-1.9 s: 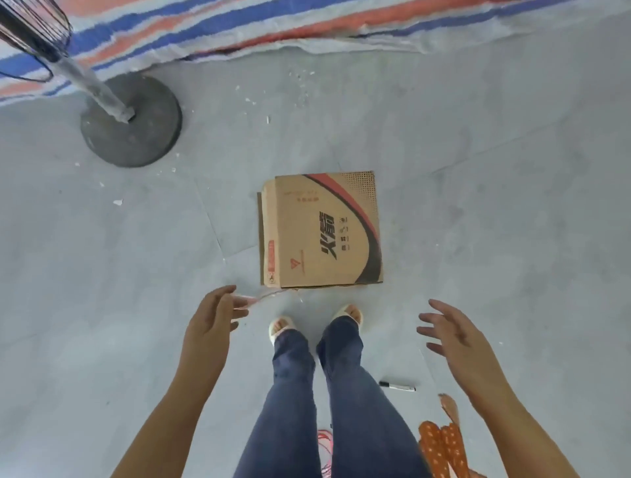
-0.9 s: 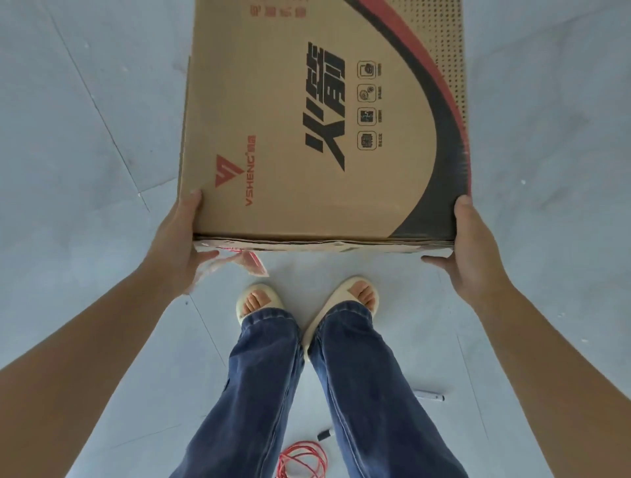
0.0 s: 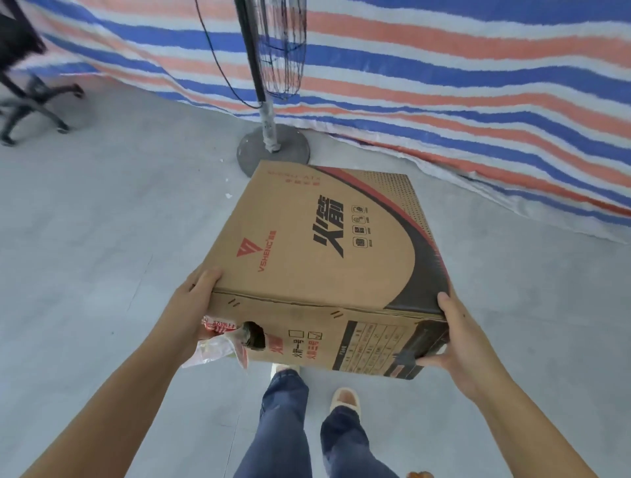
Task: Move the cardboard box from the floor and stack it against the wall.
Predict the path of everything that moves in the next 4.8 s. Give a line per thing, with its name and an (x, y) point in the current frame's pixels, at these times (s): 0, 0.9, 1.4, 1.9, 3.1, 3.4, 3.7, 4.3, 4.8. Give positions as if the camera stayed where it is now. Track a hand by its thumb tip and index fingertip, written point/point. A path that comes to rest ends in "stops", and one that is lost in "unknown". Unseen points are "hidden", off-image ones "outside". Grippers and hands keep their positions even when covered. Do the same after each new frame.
brown printed cardboard box: (327, 266) outside outside outside outside outside outside outside outside
left hand: (217, 268)/(225, 265) outside outside outside outside outside outside outside outside
right hand: (439, 293)/(426, 283) (33, 343)/(47, 346) outside outside outside outside outside outside outside

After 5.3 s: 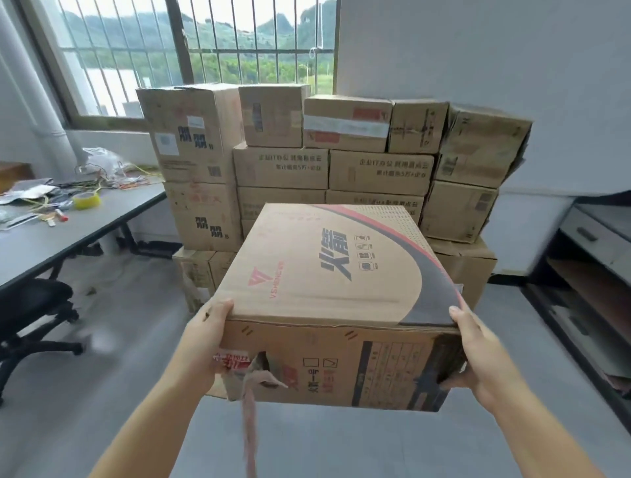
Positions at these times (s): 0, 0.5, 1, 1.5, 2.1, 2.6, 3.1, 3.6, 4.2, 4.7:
brown printed cardboard box: (337, 304) (336, 123) (359, 36) (351, 42) (347, 60) (349, 69) (344, 67) hidden hidden hidden
left hand: (226, 299)/(236, 294) (267, 122)/(272, 122) (303, 41)/(304, 44) (310, 41)/(312, 43) (311, 45)/(309, 45) (314, 65)/(312, 59) (320, 120)/(325, 111) (335, 191)/(342, 188) (341, 222)/(350, 228) (311, 319)/(312, 326)
right hand: (455, 307)/(449, 291) (416, 131)/(415, 126) (418, 36)/(414, 40) (397, 41)/(393, 44) (392, 44)/(390, 48) (387, 68)/(394, 61) (381, 121)/(383, 113) (389, 217)/(398, 216) (329, 276)/(342, 287) (188, 404)/(192, 425)

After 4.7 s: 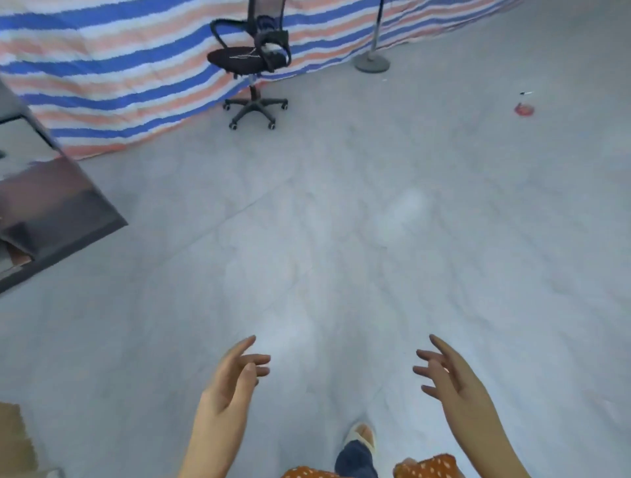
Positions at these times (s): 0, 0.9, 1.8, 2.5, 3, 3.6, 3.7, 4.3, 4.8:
left hand: (247, 367)/(260, 341) (412, 123)/(427, 115) (510, 57)/(520, 52) (514, 16)/(522, 12) outside outside outside outside (537, 60)/(536, 63)
right hand: (432, 360)/(427, 335) (513, 161)/(508, 150) (583, 77)/(580, 70) (567, 31)/(565, 25) (594, 7)/(591, 4) outside outside (604, 2)/(601, 6) (556, 73)/(553, 77)

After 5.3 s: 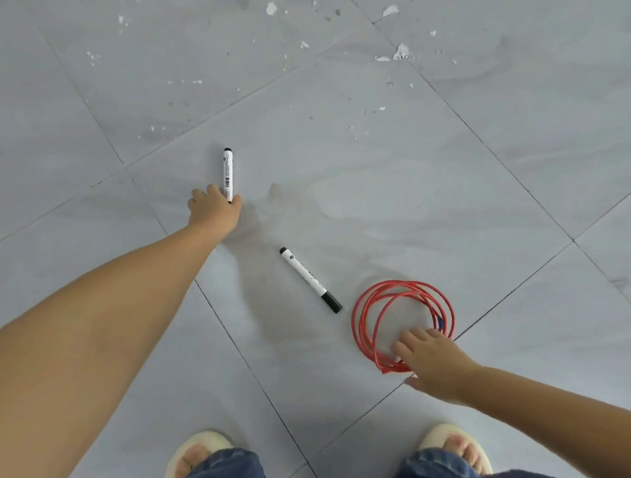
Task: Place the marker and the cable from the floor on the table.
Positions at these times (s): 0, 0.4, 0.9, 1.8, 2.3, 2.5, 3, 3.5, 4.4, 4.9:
coiled red cable: (402, 324) (433, 276) (437, 270) hidden hidden hidden hidden hidden hidden hidden
white marker with black cap: (228, 181) (287, 193) (307, 266) hidden hidden hidden hidden hidden hidden hidden
white marker with black cap: (311, 280) (311, 280) (312, 259) hidden hidden hidden hidden hidden hidden hidden
left hand: (232, 196)/(213, 195) (266, 212)/(266, 204) (291, 268)/(285, 262) unknown
right hand: (410, 400)/(401, 360) (414, 306)/(424, 309) (412, 296)/(421, 300) unknown

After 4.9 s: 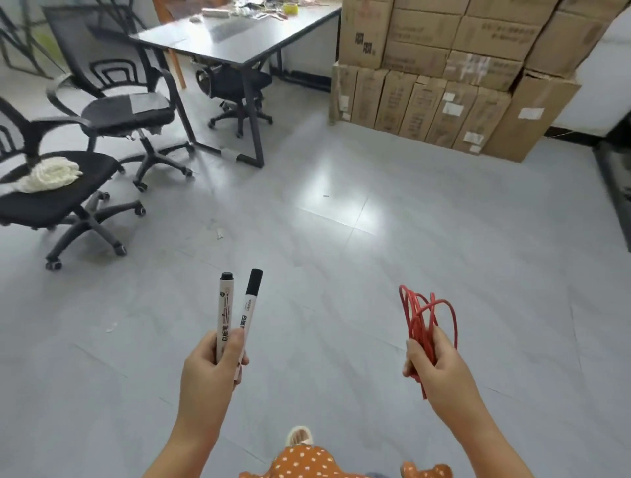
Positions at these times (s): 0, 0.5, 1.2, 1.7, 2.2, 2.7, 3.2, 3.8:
coiled red cable: (426, 327) (384, 170) (338, 67) (334, 41) (336, 13) outside outside (308, 6)
white marker with black cap: (224, 316) (269, 165) (264, 61) (275, 38) (292, 16) outside outside (286, 9)
white marker with black cap: (247, 311) (282, 165) (272, 61) (282, 39) (297, 16) outside outside (287, 8)
left hand: (237, 327)/(237, 359) (278, 169)/(279, 187) (269, 64)/(272, 75) (279, 39)/(279, 49) (296, 18)/(297, 24) outside/(282, 2) (283, 2)/(285, 2) (287, 12)/(279, 9)
right hand: (407, 342)/(405, 352) (374, 178)/(372, 180) (332, 74)/(332, 76) (327, 47)/(327, 49) (332, 21)/(332, 20) (311, 4)/(311, 4) (307, 1)/(308, 0) (304, 12)/(305, 10)

